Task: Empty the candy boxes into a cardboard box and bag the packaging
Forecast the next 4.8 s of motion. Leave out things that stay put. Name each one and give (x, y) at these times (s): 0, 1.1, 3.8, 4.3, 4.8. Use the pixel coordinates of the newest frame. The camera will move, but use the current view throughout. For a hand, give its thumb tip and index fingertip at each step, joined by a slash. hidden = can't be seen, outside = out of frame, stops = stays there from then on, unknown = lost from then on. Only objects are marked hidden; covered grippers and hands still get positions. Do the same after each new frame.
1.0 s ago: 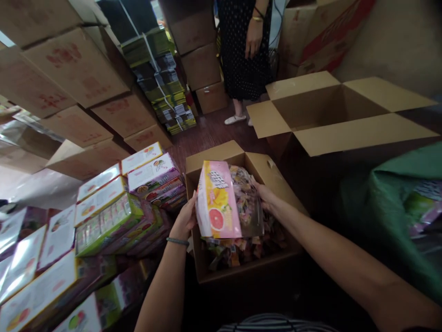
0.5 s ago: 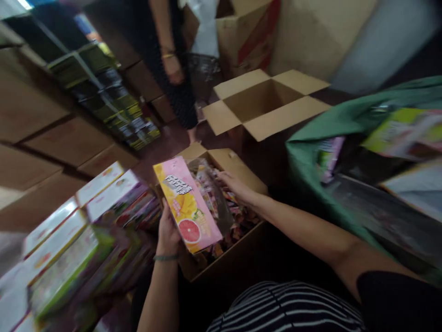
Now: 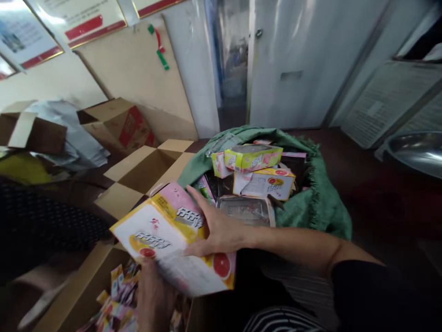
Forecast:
pink and yellow grapefruit candy box: (177, 242) (229, 165) hidden hidden hidden
green woven sack: (266, 184) (252, 183) hidden (200, 220) (200, 220)
left hand: (145, 246)/(155, 231) (177, 171)/(158, 153) unknown
right hand: (181, 262)/(186, 189) (229, 177)/(218, 161) unknown

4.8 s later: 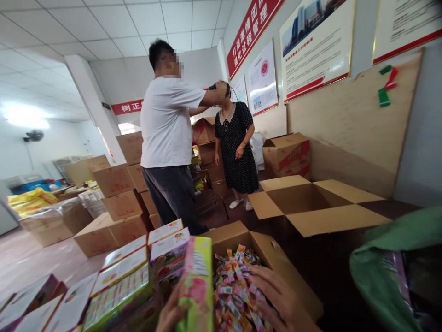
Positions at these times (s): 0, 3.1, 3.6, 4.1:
green lime and guava candy box: hidden (228, 267) (224, 263) (221, 259)
right hand: (261, 303)/(249, 280) (243, 249)/(243, 254) unknown

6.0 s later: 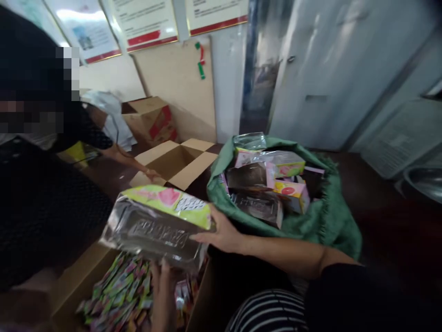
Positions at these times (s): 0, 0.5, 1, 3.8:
green lime and guava candy box: (159, 228) (277, 168) (251, 165) hidden
green woven sack: (280, 196) (290, 183) (292, 159) (227, 220)
left hand: (176, 251)/(173, 242) (233, 200)/(221, 205) (211, 158)/(213, 166) unknown
right hand: (191, 240)/(192, 206) (286, 180)/(289, 162) (245, 171)/(247, 158) outside

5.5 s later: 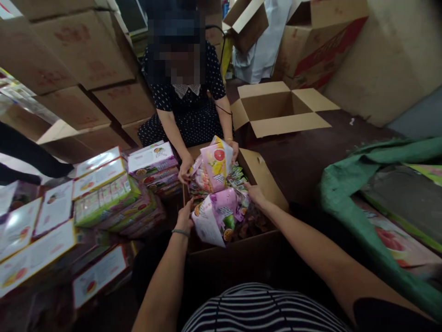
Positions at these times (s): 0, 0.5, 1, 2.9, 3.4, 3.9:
purple passion fruit candy box: hidden (224, 224) (222, 228) (204, 188) (227, 218) (235, 223)

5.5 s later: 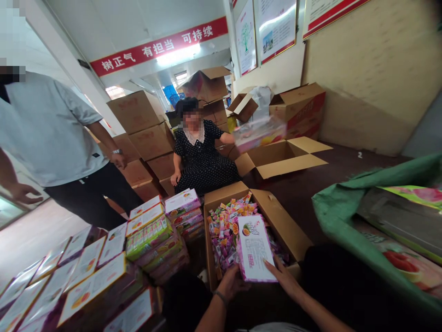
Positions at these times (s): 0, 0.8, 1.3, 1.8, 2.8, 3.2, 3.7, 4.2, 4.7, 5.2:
purple passion fruit candy box: (256, 248) (254, 245) (254, 243) (280, 191) outside outside outside hidden hidden hidden
green woven sack: (387, 235) (387, 235) (387, 235) (387, 235) hidden outside outside (422, 240) hidden hidden
left hand: (239, 263)/(247, 270) (238, 260)/(246, 266) (240, 259)/(244, 262) (262, 225)/(264, 226) outside (374, 195)/(368, 193) (338, 220)/(325, 219) (307, 246)/(302, 252) (189, 284)/(186, 283) (195, 286)/(190, 286)

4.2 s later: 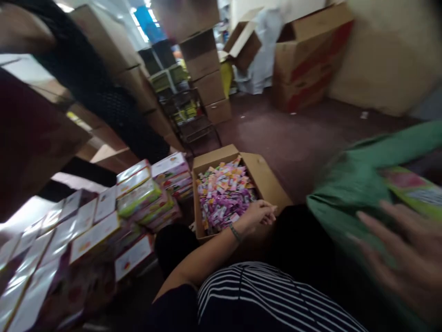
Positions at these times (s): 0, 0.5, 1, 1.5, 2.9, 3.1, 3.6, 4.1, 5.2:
left hand: (278, 207)/(272, 211) (173, 237)/(170, 235) (178, 237)/(174, 237) (178, 237)/(174, 238) (177, 236)/(173, 235) stops

